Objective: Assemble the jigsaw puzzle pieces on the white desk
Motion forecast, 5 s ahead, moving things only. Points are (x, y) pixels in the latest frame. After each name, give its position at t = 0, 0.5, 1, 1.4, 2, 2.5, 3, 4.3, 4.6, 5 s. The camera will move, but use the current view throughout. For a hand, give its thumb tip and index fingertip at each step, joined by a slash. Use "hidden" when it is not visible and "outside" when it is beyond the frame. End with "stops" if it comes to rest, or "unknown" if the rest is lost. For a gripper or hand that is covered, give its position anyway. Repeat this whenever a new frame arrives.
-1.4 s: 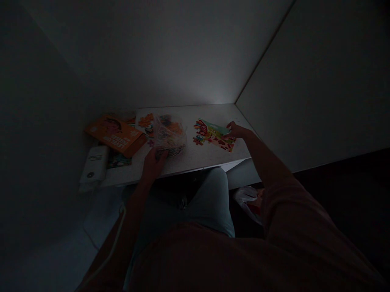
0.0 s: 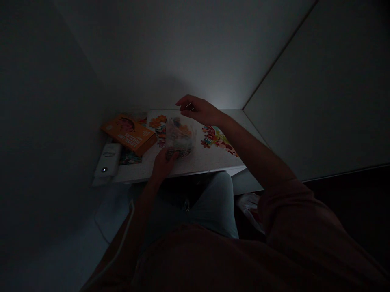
red and yellow spotted puzzle piece: (233, 151) (233, 151) (234, 149) (233, 145) (224, 120) hidden hidden hidden hidden hidden
yellow-green puzzle piece: hidden hidden hidden hidden (216, 139) (216, 139) (216, 139) (212, 140) (213, 141) (214, 127)
right hand: (180, 114)/(177, 107) (228, 145)/(235, 137) (230, 154)/(237, 141) (233, 148)/(234, 141) (221, 118)/(223, 113) (207, 122)/(210, 115) (218, 146)/(225, 141) (207, 146)/(210, 135) (207, 146)/(204, 139) (212, 129)/(213, 126)

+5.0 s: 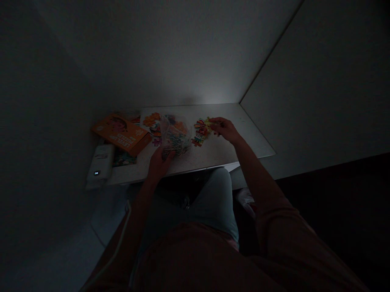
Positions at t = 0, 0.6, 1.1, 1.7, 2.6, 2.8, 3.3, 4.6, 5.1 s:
yellow-green puzzle piece: (209, 123) (189, 108) hidden hidden hidden hidden hidden hidden hidden
red striped puzzle section: (201, 128) (201, 128) (202, 127) (205, 125) (185, 113) (176, 108) hidden hidden hidden
orange and teal puzzle piece: (197, 141) (197, 141) (197, 141) (197, 141) (197, 141) (197, 141) (197, 141) (202, 139) (200, 126)
right hand: (208, 125)/(209, 122) (187, 111)/(185, 108) (198, 136)/(211, 123) (205, 132)/(209, 124) unknown

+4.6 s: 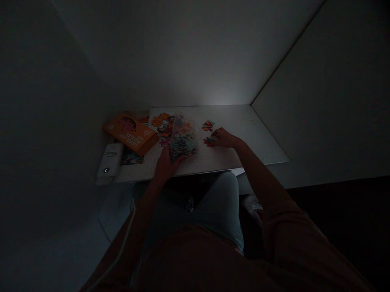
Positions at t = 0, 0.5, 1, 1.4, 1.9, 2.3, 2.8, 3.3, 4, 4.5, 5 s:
clear plastic bag of puzzle pieces: (183, 140) (183, 140) (182, 139) (184, 141) (188, 139) (207, 118) (186, 107) (127, 107) (132, 106) stops
orange and teal puzzle piece: (210, 141) (208, 127) (202, 126) (193, 124) hidden hidden hidden hidden hidden hidden hidden
pile of mostly orange puzzle pieces: (164, 124) (164, 124) (164, 124) (164, 124) (164, 124) (164, 124) (164, 124) (164, 124) (164, 124) (179, 126) (195, 134)
left hand: (184, 156)/(174, 148) (184, 155)/(174, 147) (184, 155)/(174, 148) (184, 156)/(175, 148) (188, 159)/(177, 147) (188, 159)/(177, 146) (186, 157)/(178, 148) (187, 158)/(179, 148) (185, 146)/(175, 137) (192, 133)/(179, 121) (179, 129)/(168, 122)
right hand: (208, 147)/(212, 140) (204, 131)/(212, 122) unknown

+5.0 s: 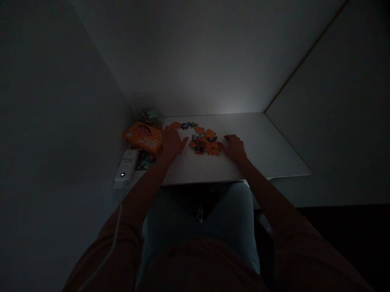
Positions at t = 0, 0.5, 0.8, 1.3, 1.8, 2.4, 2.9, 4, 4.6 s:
reddish brown puzzle piece: hidden hidden hidden hidden hidden hidden (219, 144) (236, 145) (258, 143)
left hand: (190, 137)/(180, 130) (179, 151)/(176, 151) (187, 153)/(185, 146) (202, 163)/(194, 146) (202, 147)/(201, 139) (202, 146)/(196, 139) (199, 145)/(194, 139) (189, 152)/(187, 146) (189, 155)/(188, 145)
right hand: (219, 140)/(223, 137) (218, 141)/(224, 138) (218, 141)/(223, 138) (213, 152)/(216, 141) (216, 148)/(219, 142) (215, 145)/(219, 143) (218, 146)/(221, 142) (241, 147)/(237, 152) (252, 145)/(260, 146)

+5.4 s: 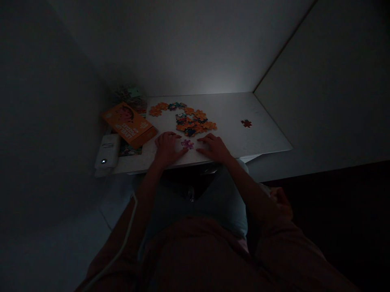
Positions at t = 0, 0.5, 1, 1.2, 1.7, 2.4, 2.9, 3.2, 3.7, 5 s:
pink puzzle piece: (188, 144) (190, 147) (231, 127) (244, 120) stops
blue puzzle piece with orange stripe: (190, 131) (190, 131) (190, 131) (190, 131) (190, 131) (190, 140) (183, 141) (183, 140) (187, 143) (186, 144)
left hand: (186, 148)/(181, 138) (187, 152)/(186, 142) (189, 152)/(178, 128) (189, 152)/(179, 129) (188, 151)/(181, 131) (187, 147)/(185, 140) (182, 141)/(179, 138) (180, 139)/(177, 139) (185, 144)/(180, 143) (180, 139)/(179, 141)

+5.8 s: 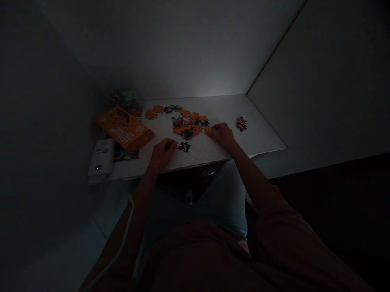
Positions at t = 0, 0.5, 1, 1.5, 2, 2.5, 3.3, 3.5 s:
orange-backed dark puzzle piece: (209, 131) (237, 123) (240, 126) stops
navy puzzle piece: (205, 123) (205, 123) (207, 121) (206, 113) (179, 143) (172, 148) (175, 148) (175, 148)
left hand: (178, 143)/(176, 145) (178, 143)/(177, 145) (180, 145)/(178, 147) (180, 144)/(178, 146) (177, 143)/(175, 145) (168, 139)/(166, 137) (172, 139)/(166, 134) (173, 139)/(168, 135)
right hand: (207, 133)/(211, 128) (232, 128)/(230, 125) (202, 123)/(204, 119) (207, 116)/(206, 122) (184, 145)/(186, 148) (192, 136)/(191, 138) (186, 137)/(188, 123) (184, 138)/(185, 127)

